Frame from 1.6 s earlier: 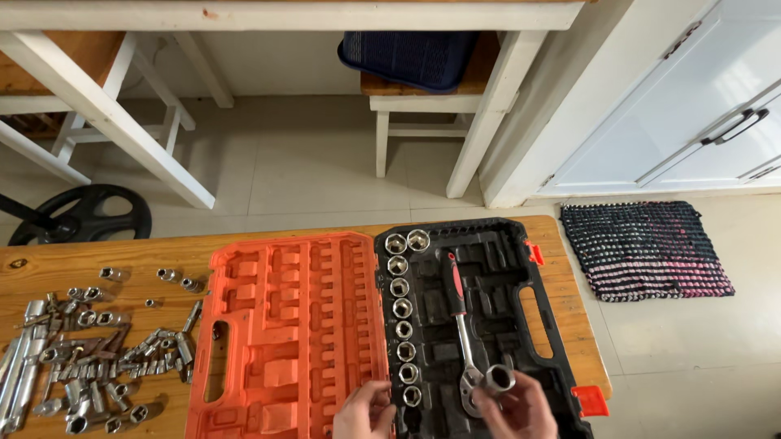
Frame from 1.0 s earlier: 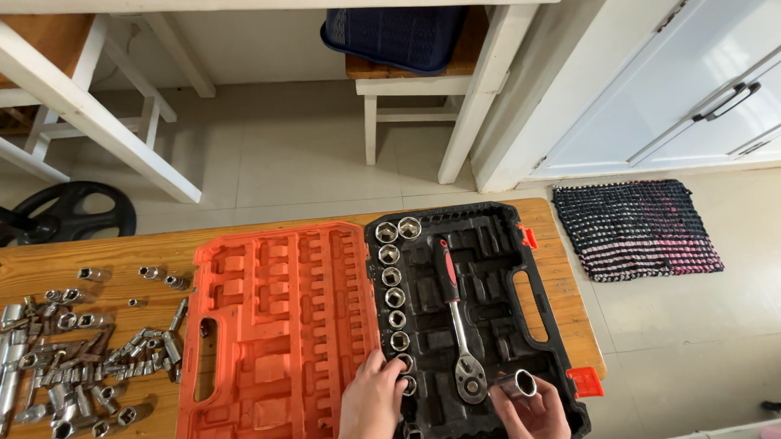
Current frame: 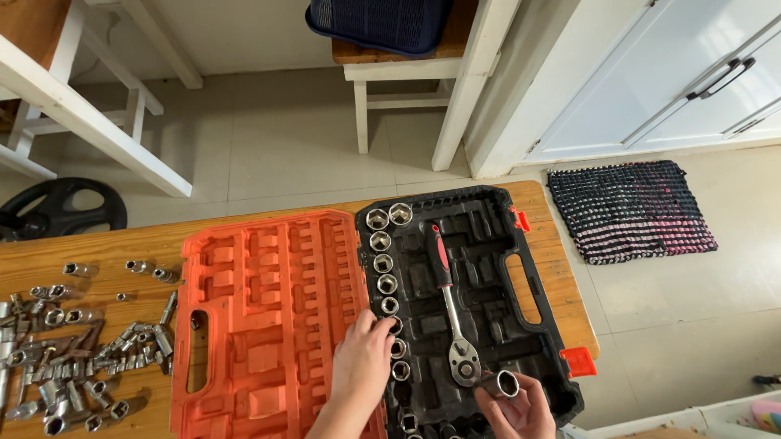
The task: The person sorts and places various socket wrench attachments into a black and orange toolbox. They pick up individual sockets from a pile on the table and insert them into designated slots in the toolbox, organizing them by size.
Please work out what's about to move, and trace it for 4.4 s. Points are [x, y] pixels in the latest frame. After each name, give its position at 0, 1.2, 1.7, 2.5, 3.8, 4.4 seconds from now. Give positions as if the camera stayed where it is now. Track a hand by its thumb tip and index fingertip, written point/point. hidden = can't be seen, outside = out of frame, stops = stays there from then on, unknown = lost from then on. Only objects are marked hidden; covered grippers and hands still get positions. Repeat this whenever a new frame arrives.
large deep chrome socket: [502, 384] [495, 396] [528, 388] [546, 392] [498, 400] [527, 387]
left hand: [389, 336]/[390, 319] [409, 381]/[390, 335] [393, 378]/[391, 376] [416, 429]/[412, 398] [365, 418]/[375, 383] outside/[418, 416]
right hand: [491, 401]/[503, 380] [481, 405]/[497, 387] [510, 404]/[526, 379] [536, 408]/[547, 382] [489, 415]/[498, 382] [518, 400]/[528, 371]

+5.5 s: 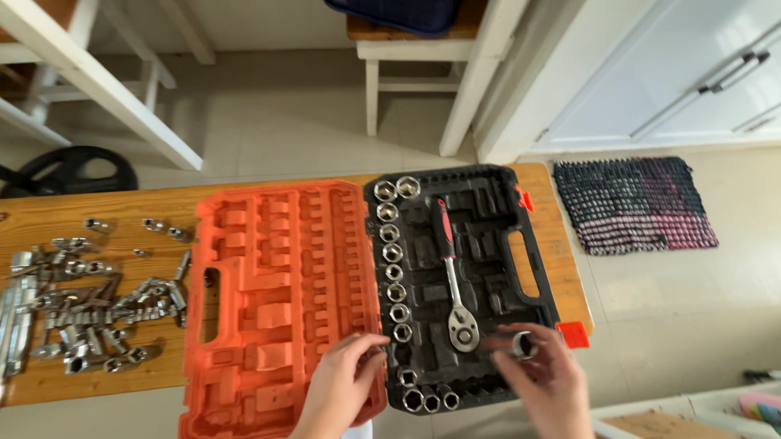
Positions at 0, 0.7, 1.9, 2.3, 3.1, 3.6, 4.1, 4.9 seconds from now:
large deep chrome socket: [517, 345] [266, 349] [132, 330] stops
chrome spark plug socket: [76, 267] [76, 267] [76, 267] [77, 274] [82, 294] [116, 312] [280, 318] [410, 352]
chrome spark plug socket: [98, 267] [98, 267] [98, 267] [99, 269] [103, 273] [241, 316] [385, 345] [481, 367]
left hand: [381, 361]/[385, 345] [296, 359]/[286, 336] [94, 293]/[107, 256] [123, 278]/[128, 259] [94, 273]/[128, 269] [127, 277]/[162, 273] [276, 320]/[299, 298] [398, 329]/[411, 310]
right hand: [499, 359]/[509, 330] [303, 341]/[297, 331] [173, 337]/[172, 328] [208, 296]/[191, 285] [185, 284]/[190, 273] [285, 327]/[282, 313] [399, 348]/[392, 331] [494, 377]/[483, 348]

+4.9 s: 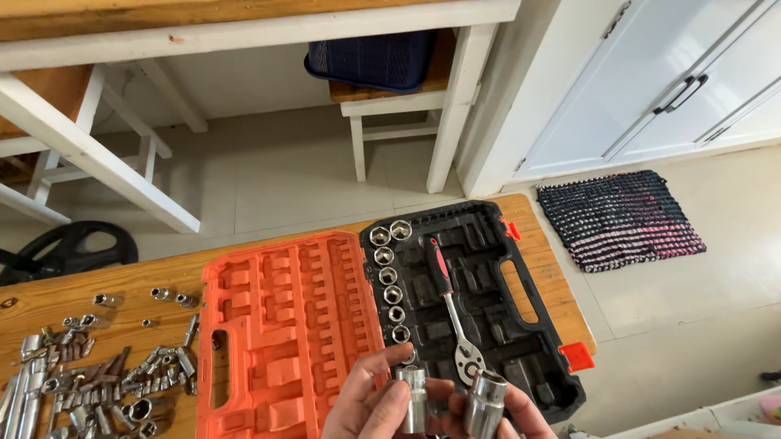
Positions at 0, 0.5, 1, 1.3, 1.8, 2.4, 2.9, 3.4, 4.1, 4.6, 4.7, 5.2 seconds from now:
chrome spark plug socket: [411, 399] [430, 405] [410, 394] [344, 390] [317, 414] [352, 433] [364, 433] outside outside outside outside outside
chrome spark plug socket: [484, 405] [499, 424] [515, 412] [546, 397] [535, 387] [516, 399] [513, 406] outside hidden hidden hidden outside
left hand: [398, 376]/[409, 355] [422, 399]/[424, 353] [400, 391]/[396, 353] [333, 380]/[340, 353] [306, 392]/[321, 376] [328, 411]/[368, 382] [339, 416]/[366, 404] [361, 398]/[381, 435] [394, 379]/outside [358, 436]/outside [345, 431]/outside outside
right hand: [500, 413]/[487, 383] [515, 407]/[496, 390] [513, 426]/[541, 413] [551, 415]/[570, 400] [544, 401]/[548, 363] [525, 404]/[526, 365] [533, 399]/[513, 369] outside/[457, 438] outside outside outside outside/[484, 419]

